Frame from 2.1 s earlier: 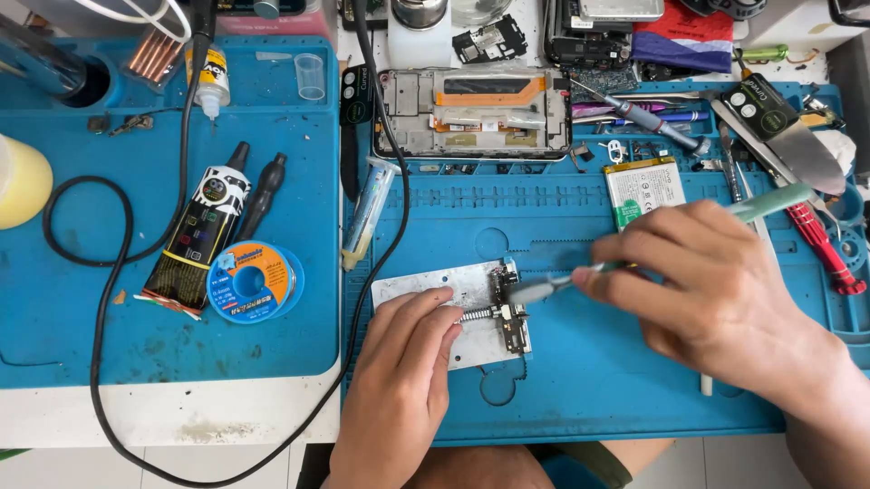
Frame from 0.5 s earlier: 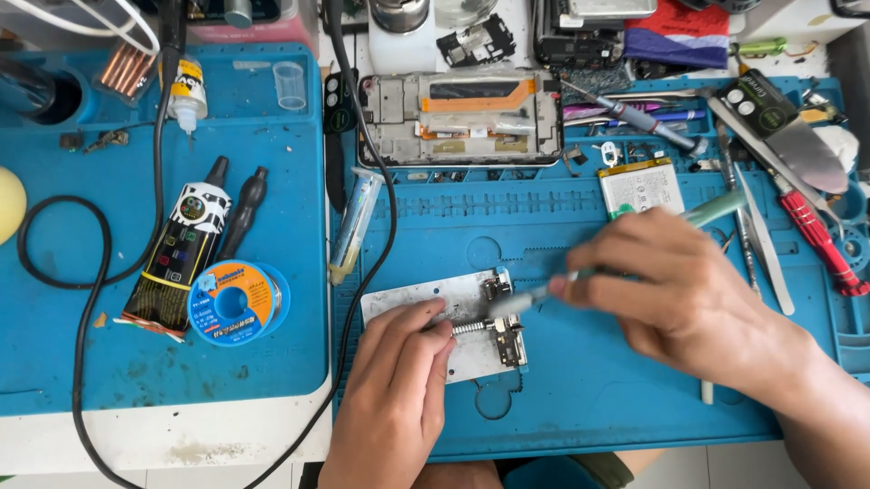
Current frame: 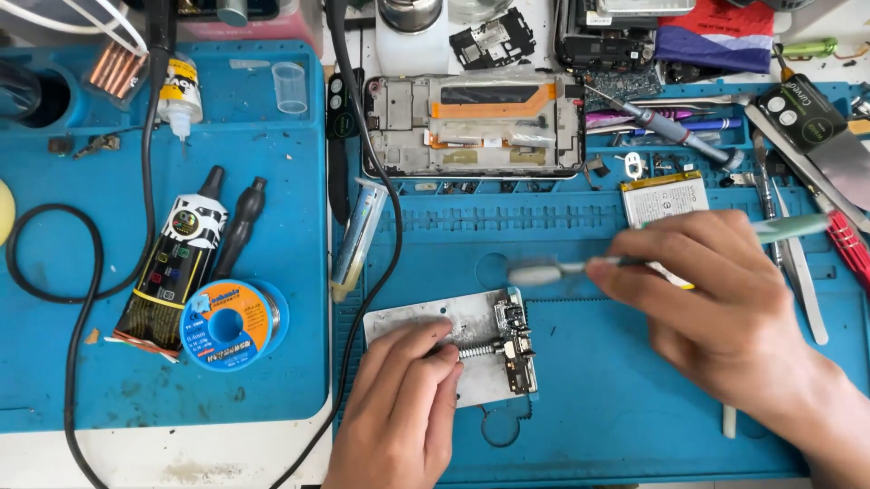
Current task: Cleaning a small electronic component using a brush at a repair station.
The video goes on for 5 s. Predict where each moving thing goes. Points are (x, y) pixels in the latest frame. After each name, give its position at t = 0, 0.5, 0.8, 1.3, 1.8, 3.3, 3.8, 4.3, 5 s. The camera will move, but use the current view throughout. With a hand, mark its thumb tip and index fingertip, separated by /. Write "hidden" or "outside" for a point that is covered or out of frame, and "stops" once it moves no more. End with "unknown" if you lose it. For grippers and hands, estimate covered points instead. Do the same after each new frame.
pale green toothbrush: (666, 253) (657, 285) (643, 287) (654, 297) (650, 317) (651, 303) (660, 283) (625, 305) (634, 292)
left hand: (462, 368)/(454, 366) (461, 375)/(459, 362) (461, 371)/(463, 358) (458, 373)/(462, 358) (458, 374)/(461, 354) (458, 373)/(460, 344) stops
right hand: (645, 268)/(605, 277) (642, 303)/(602, 301) (629, 306)/(589, 316) (626, 314)/(600, 332) (643, 331)/(603, 357) (635, 325)/(598, 342) (631, 293)/(590, 309) (630, 310)/(579, 350) (616, 300)/(578, 313)

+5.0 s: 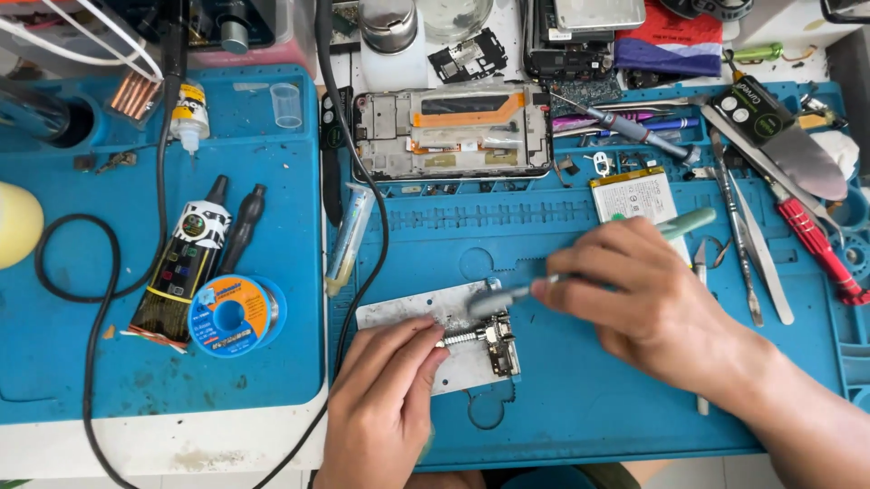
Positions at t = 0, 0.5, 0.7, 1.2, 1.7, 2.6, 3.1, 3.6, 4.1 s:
pale green toothbrush: (593, 266) (596, 267) (600, 270) (606, 272) (605, 285) (488, 358) (496, 375) (509, 395) (514, 400)
left hand: (443, 352)/(442, 326) (443, 355)/(441, 325) (442, 352)/(439, 325) (440, 349)/(442, 333) (437, 351)/(440, 331) (429, 370)/(429, 328) (426, 360)/(432, 328) (425, 353)/(435, 327) (426, 352)/(438, 328)
right hand: (578, 275)/(545, 290) (581, 275)/(553, 300) (573, 287)/(548, 300) (588, 296)/(562, 312) (599, 315)/(563, 324) (481, 396)/(484, 379) (488, 414)/(491, 400) (502, 430)/(504, 431) (508, 437)/(509, 437)

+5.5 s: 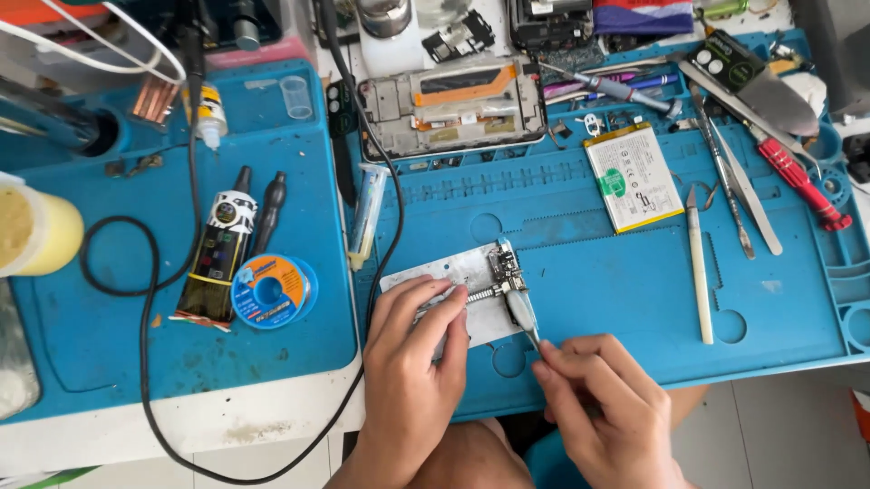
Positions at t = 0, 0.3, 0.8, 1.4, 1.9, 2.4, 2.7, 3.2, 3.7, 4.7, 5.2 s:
pale green toothbrush: (537, 341) (574, 354) (553, 347) (563, 326) (536, 330) (525, 287) (586, 221) (619, 211) (611, 220) (638, 169) (600, 220)
left hand: (458, 307)/(466, 287) (461, 309)/(467, 288) (463, 310)/(468, 287) (461, 311)/(466, 286) (465, 310)/(468, 292) (467, 310)/(466, 296) (464, 310)/(464, 295) (468, 304)/(474, 290) (469, 307)/(473, 298) (464, 309)/(465, 310) (461, 308)/(466, 306)
right hand: (541, 371)/(540, 357) (576, 382)/(577, 377) (562, 374)/(556, 362) (569, 360)/(569, 357) (547, 352)/(548, 346) (536, 310)/(539, 305) (580, 250)/(567, 214) (583, 245)/(557, 245) (582, 230)/(557, 247) (615, 179)/(566, 190) (591, 231)/(549, 249)

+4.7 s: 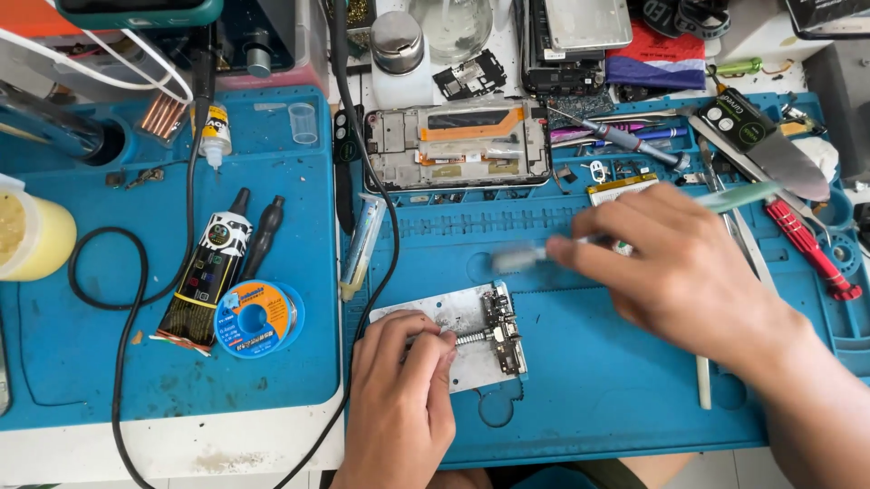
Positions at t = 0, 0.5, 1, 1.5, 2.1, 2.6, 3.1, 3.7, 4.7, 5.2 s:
pale green toothbrush: (633, 228) (592, 275) (608, 263) (598, 285) (594, 299) (609, 282) (598, 298) (592, 303) (595, 284) (593, 274)
right hand: (610, 235)/(559, 242) (582, 284)/(538, 299) (601, 274)/(551, 284) (576, 299)/(541, 314) (588, 313)/(543, 339) (597, 300)/(551, 316) (593, 312)/(543, 336) (576, 327)/(541, 344) (566, 305)/(547, 317) (571, 289)/(545, 302)

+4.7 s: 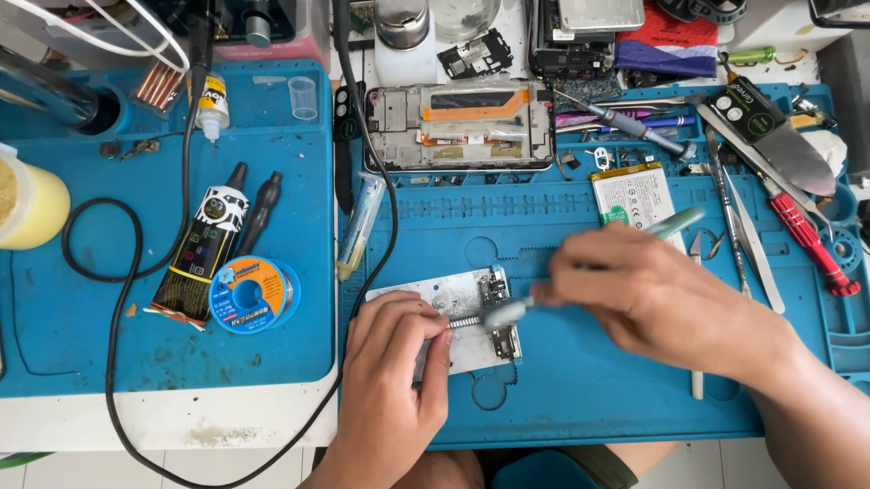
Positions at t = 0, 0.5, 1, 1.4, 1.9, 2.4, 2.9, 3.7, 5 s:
pale green toothbrush: (594, 270) (592, 260) (607, 241) (593, 266) (595, 267) (598, 243) (601, 260) (621, 240) (621, 254)
right hand: (565, 291)/(544, 303) (570, 275)/(543, 288) (588, 249)/(542, 256) (568, 274)/(546, 286) (601, 282)/(541, 287) (605, 258)/(546, 267) (596, 273)/(547, 284) (623, 259)/(550, 261) (606, 261)/(567, 268)

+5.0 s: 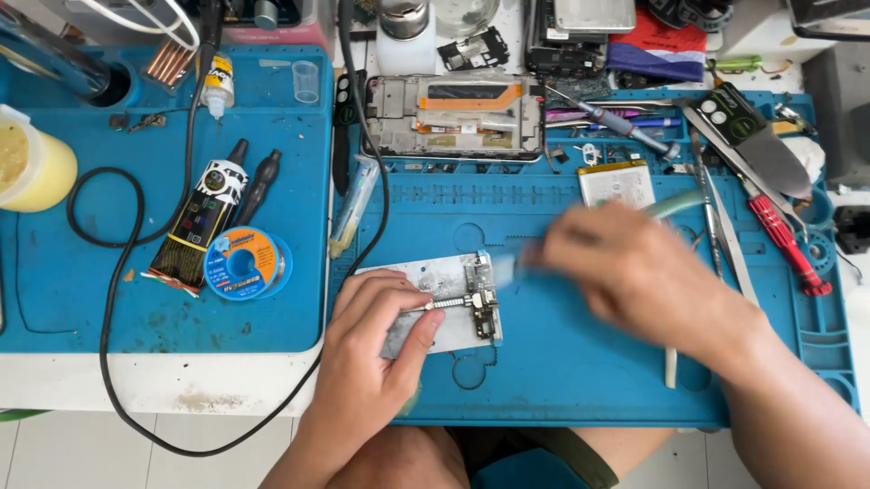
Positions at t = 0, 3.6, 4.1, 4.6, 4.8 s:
pale green toothbrush: (598, 238) (654, 235) stops
right hand: (586, 247)/(549, 252) (552, 272)/(562, 251) (480, 368)/(466, 248) (464, 336)/(431, 229) (465, 342)/(445, 222)

